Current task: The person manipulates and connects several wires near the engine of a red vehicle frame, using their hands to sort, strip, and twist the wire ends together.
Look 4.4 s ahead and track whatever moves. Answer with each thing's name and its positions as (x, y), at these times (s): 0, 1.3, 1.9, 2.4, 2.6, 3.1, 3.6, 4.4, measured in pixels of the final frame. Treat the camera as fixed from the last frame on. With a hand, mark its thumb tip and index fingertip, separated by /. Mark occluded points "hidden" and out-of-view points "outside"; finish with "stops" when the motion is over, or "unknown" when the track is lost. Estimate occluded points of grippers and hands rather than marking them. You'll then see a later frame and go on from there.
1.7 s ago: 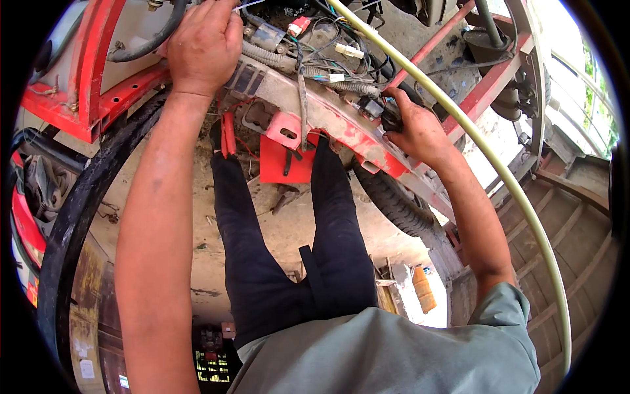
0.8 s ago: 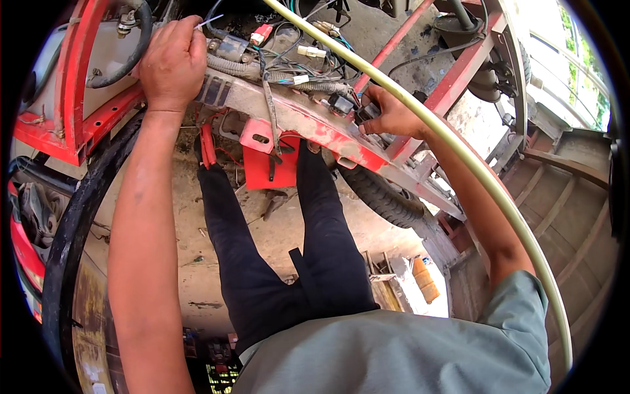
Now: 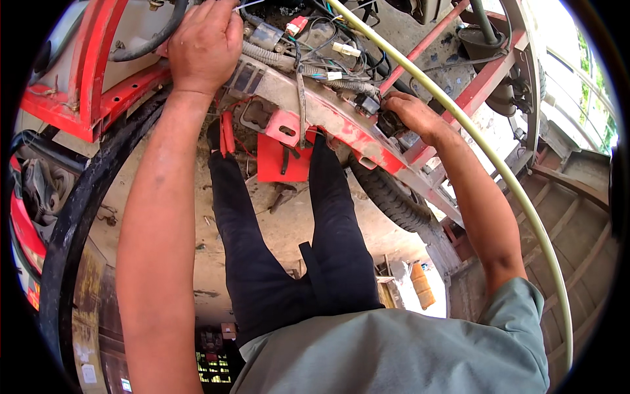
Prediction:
black relay module with wires: (390, 122) (388, 110) (379, 114) (390, 110) (390, 108) (381, 118) stops
thin metal screwdriver: (248, 5) hidden (245, 7) hidden hidden hidden (248, 9) (239, 19)
left hand: (233, 11)/(239, 1) (233, 12)/(237, 1) (231, 14)/(235, 3) (237, 12)/(232, 11) (236, 12)/(230, 15) (237, 12)/(232, 13) (232, 16)/(235, 6) (226, 26)/(229, 13)
right hand: (389, 98)/(382, 102) (385, 123)/(392, 99) (379, 131)/(382, 105) (387, 126)/(385, 102) (388, 123)/(387, 100) (382, 131)/(380, 105) (392, 141)/(386, 110) (388, 144)/(382, 113)

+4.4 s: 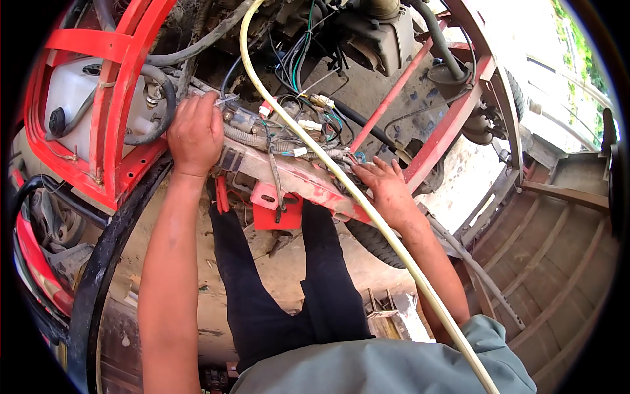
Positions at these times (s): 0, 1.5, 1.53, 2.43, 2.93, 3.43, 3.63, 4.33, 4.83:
black relay module with wires: (358, 178) (353, 181) (353, 180) (401, 135) (364, 137) (358, 154) (358, 156) (360, 161) (365, 156)
right hand: (363, 197)/(356, 170) (357, 197)/(345, 170) (358, 196)/(346, 170) (410, 145)/(385, 138) (372, 142)/(365, 123) (355, 150)/(357, 148) (363, 135)/(351, 130) (359, 176)/(361, 155) (360, 171)/(358, 153)

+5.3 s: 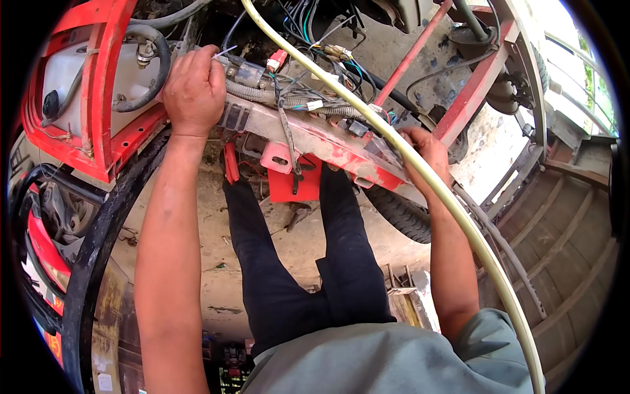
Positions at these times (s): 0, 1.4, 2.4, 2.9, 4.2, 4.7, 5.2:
right hand: (397, 142)/(400, 135) (377, 136)/(374, 127) (385, 129)/(378, 121) (381, 132)/(375, 119) (367, 127)/(362, 127) (393, 148)/(391, 133) (377, 157)/(366, 134)

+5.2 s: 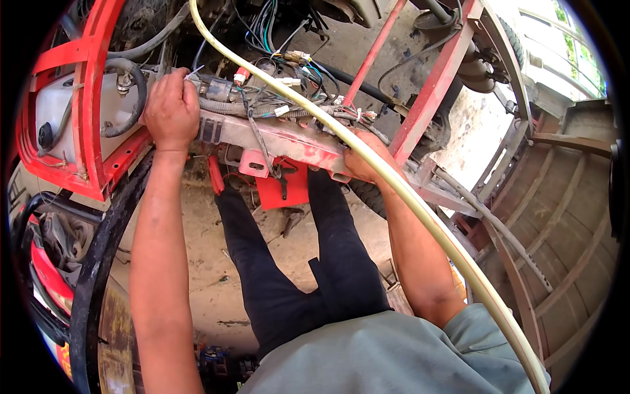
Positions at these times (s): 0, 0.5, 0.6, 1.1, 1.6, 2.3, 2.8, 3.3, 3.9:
black relay module with wires: hidden hidden hidden (357, 140) (325, 124) (339, 132) (331, 127) hidden hidden
thin metal screwdriver: (194, 71) (195, 72) (195, 72) (195, 73) (200, 69) (199, 72) (200, 72) (206, 79) (207, 76)
left hand: (184, 79)/(186, 69) (185, 80)/(186, 69) (185, 80)/(187, 70) (186, 81)/(188, 71) (188, 79)/(188, 69) (189, 80)/(188, 70) (189, 81)/(190, 71) (195, 87)/(194, 75) (203, 80)/(200, 75)
right hand: (351, 152)/(339, 131) (372, 139)/(367, 129) (362, 142)/(363, 132) (352, 146)/(356, 135) (333, 131)/(340, 122) (347, 134)/(352, 121) (327, 129)/(342, 125) (375, 133)/(377, 136) (363, 129)/(363, 137)

